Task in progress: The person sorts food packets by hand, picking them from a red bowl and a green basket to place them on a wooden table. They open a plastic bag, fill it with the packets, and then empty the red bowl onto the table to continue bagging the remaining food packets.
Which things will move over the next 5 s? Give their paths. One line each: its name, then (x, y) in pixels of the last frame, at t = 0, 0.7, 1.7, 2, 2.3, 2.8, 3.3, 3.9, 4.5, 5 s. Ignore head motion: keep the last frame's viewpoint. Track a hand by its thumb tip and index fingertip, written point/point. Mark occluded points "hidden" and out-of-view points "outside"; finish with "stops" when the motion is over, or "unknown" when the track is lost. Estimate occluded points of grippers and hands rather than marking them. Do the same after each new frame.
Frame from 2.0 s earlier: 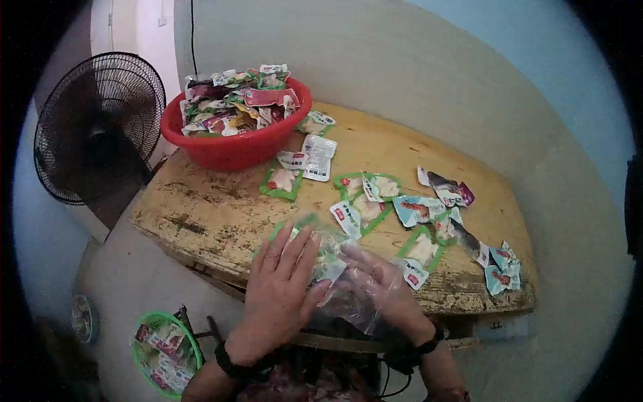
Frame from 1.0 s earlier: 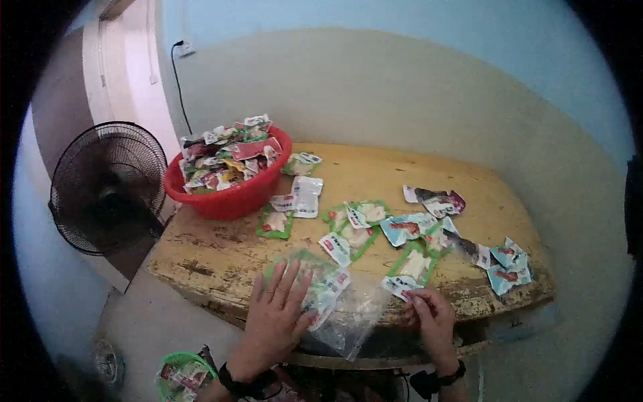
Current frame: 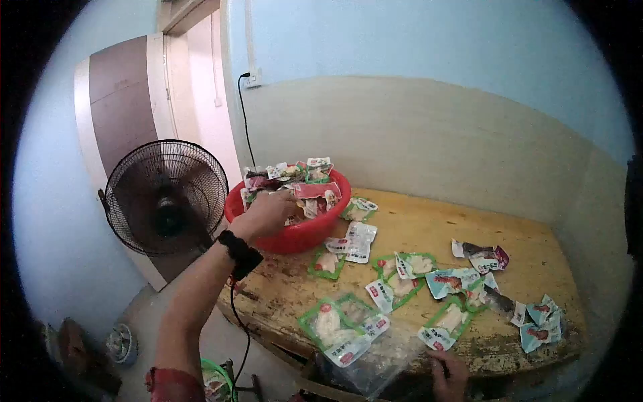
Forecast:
clear zip bag with green packets: (360, 342) (360, 342) (363, 338) (364, 336) (363, 336) (353, 328) (359, 324) (363, 324) (371, 326) (371, 316)
yellow snack packet: hidden (346, 276) (446, 365) (458, 360) (439, 384) (396, 348) (370, 316) (367, 316) (372, 317) (371, 302)
left hand: (286, 214)/(290, 213) (315, 289)/(313, 277) (391, 391)/(400, 368) (386, 381)/(396, 366) (386, 373)/(388, 366) (395, 370)/(405, 357) (413, 364)/(420, 349) (417, 361)/(419, 346) (359, 336)/(373, 280) (363, 325)/(365, 281)
right hand: (433, 362)/(429, 352) (467, 350)/(460, 346) (454, 379)/(466, 362) (467, 370)/(476, 362) (459, 379)/(463, 372) (418, 359)/(418, 344) (388, 329)/(397, 302) (395, 324)/(397, 313) (399, 327)/(408, 299) (415, 320)/(420, 301)

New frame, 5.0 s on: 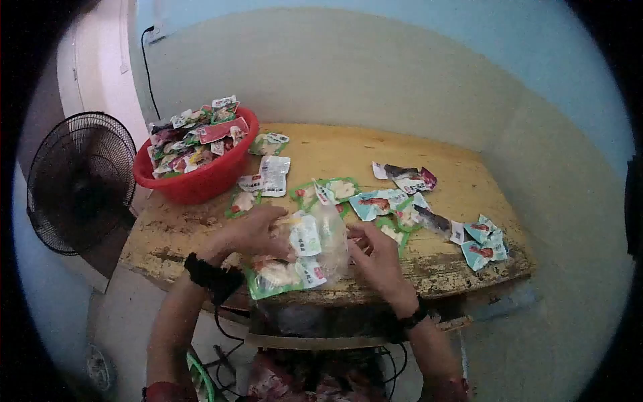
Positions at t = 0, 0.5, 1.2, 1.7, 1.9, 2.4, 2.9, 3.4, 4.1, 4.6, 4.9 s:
clear zip bag with green packets: (301, 251) (279, 222) (258, 253) (276, 236) (268, 219) (274, 209) (280, 203) (302, 214) (280, 210) stops
yellow snack packet: (296, 235) (256, 221) (261, 236) (266, 248) (256, 246) (256, 243) (264, 235) (280, 237) (263, 240) (255, 242) (261, 248)
left hand: (294, 261)/(286, 214) (262, 239)/(248, 217) (259, 263)/(257, 238) (242, 224)/(247, 219) (223, 195)/(229, 196) (203, 170)/(216, 165) (213, 173)/(221, 169) (315, 164)/(308, 156) (211, 178)/(214, 176) (219, 167)/(222, 175) (224, 171)/(226, 180)
right hand: (348, 247)/(349, 225) (310, 273)/(337, 219) (301, 258)/(297, 226) (306, 225)/(302, 212) (313, 186)/(311, 188) (333, 155)/(326, 159) (332, 154)/(331, 155) (331, 163)/(332, 160) (332, 156)/(330, 157) (334, 150)/(331, 158) (327, 161)/(328, 165)

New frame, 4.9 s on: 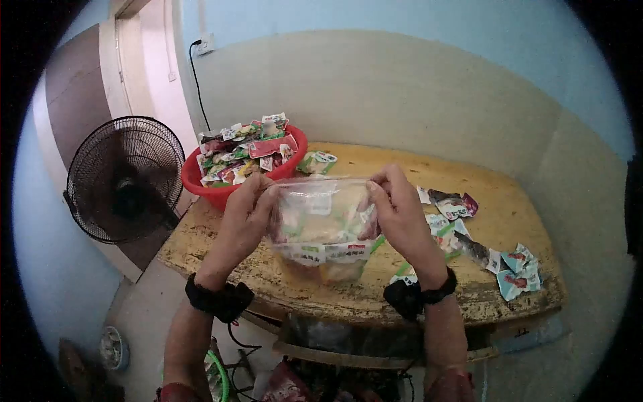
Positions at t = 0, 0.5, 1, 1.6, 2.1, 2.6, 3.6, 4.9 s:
clear zip bag with green packets: (323, 231) (328, 258) (334, 261) (181, 288) (152, 365) (176, 389) hidden (191, 387)
yellow snack packet: (301, 262) (301, 260) (248, 284) (189, 308) (155, 374) (179, 396) hidden hidden
left hand: (273, 188)/(274, 196) (289, 221)/(293, 210) (324, 261)/(322, 249) (165, 287)/(174, 287) (137, 363)/(144, 367) (167, 390)/(171, 396) (204, 313)/(204, 301) (286, 303)/(286, 302)
right hand: (371, 185)/(372, 189) (360, 238)/(349, 242) (356, 251)/(341, 240) (336, 240)/(339, 241) (353, 237)/(355, 237) (366, 238)/(365, 233) (362, 287)/(357, 269) (348, 358)/(357, 337)

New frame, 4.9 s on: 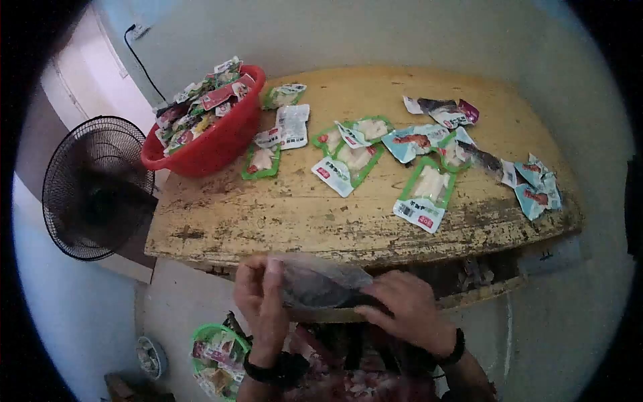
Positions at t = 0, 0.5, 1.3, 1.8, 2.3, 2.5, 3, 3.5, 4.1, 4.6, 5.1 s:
red plastic bowl: (204, 126) (204, 126) (205, 127) (213, 108) (266, 59) (276, 51) (226, 92) (213, 121) stops
pile of assorted snack packets: (201, 106) (201, 106) (201, 106) (214, 95) (299, 78) (326, 86) (369, 122) stops
clear zip bag: (320, 282) (336, 290) (338, 290) (337, 293) (337, 296) (338, 294) (338, 293) (336, 291) (355, 285) (328, 266) (303, 269)
left hand: (268, 265)/(269, 264) (296, 278)/(292, 260) (146, 149)/(154, 154) (149, 119)/(148, 111) (221, 25)/(212, 12) (236, 15)/outside (158, 98)/(157, 91) (155, 146)/(158, 144) (232, 264)/(217, 232) (300, 289)/(278, 256) (232, 277)/(242, 273)
right hand: (360, 316)/(366, 287) (374, 291)/(361, 272) (370, 298)/(359, 286) (374, 301)/(365, 288) (375, 305)/(365, 294) (374, 305)/(368, 294) (373, 301)/(363, 288) (365, 299)/(355, 280) (376, 283)/(381, 265) (353, 274)/(363, 262) (389, 243)/(392, 253)

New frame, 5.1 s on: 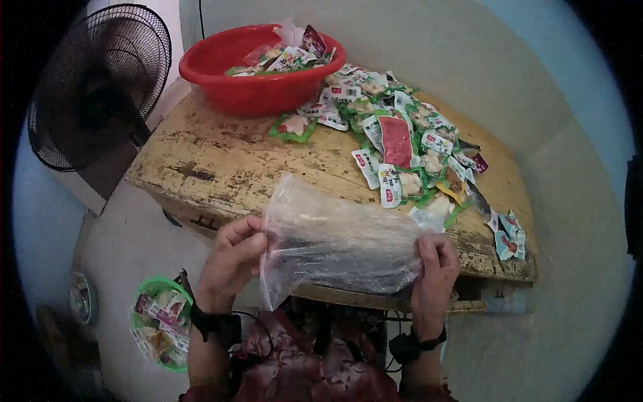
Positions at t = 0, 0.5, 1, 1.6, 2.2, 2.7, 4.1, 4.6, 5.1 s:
clear zip bag: (340, 244) (444, 291) (425, 293) (358, 284) (374, 319) (366, 313) (357, 287) (368, 308) (359, 311)
green and white snack packet: (402, 185) (402, 185) (402, 185) (402, 185) (402, 185) (402, 185) (434, 166) (364, 297) (372, 277)
left hand: (262, 234)/(273, 232) (314, 251)/(324, 240) (398, 329)/(423, 311) (341, 258)/(342, 252) (369, 308)/(365, 264) (352, 305)/(358, 297) (313, 287)/(323, 247) (340, 312)/(353, 245) (340, 321)/(354, 236)
right hand: (421, 240)/(420, 249) (424, 249)/(424, 238) (392, 256)/(387, 240) (442, 308)/(458, 253) (394, 283)/(395, 266) (374, 267)/(368, 250) (442, 190)/(445, 179) (413, 293)/(390, 277) (428, 298)/(411, 283)

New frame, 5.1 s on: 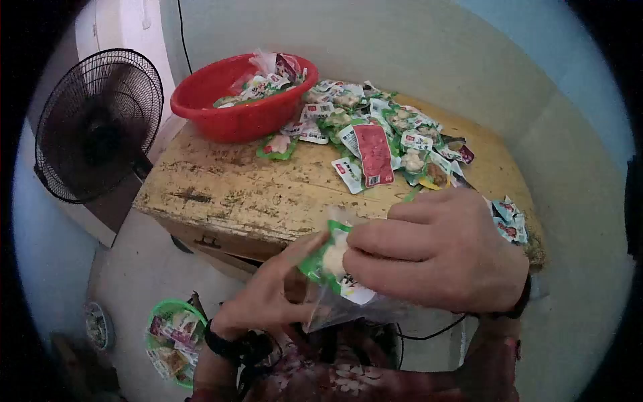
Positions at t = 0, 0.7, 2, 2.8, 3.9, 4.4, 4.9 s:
clear zip bag: (347, 307) (325, 290) (318, 200) (312, 204) (315, 195) (330, 187) (314, 193)
green and white snack packet: (337, 263) hidden (287, 205) (296, 204) stops
green and white snack packet: (414, 155) (414, 155) (414, 155) (414, 155) (422, 166) (442, 188) (425, 235)
left hand: (323, 313)/(328, 234) (317, 299)/(340, 209) (273, 203)/(259, 171) (271, 181)/(251, 154) (264, 178)/(262, 150) (341, 208)/(342, 169) (367, 228)/(362, 210)
right hand: (386, 277)/(361, 261) (357, 280)/(351, 270) (341, 226)/(312, 209) (384, 221)/(371, 208) (432, 163)/(435, 154) (457, 197)/(459, 195) (440, 259)/(439, 247)

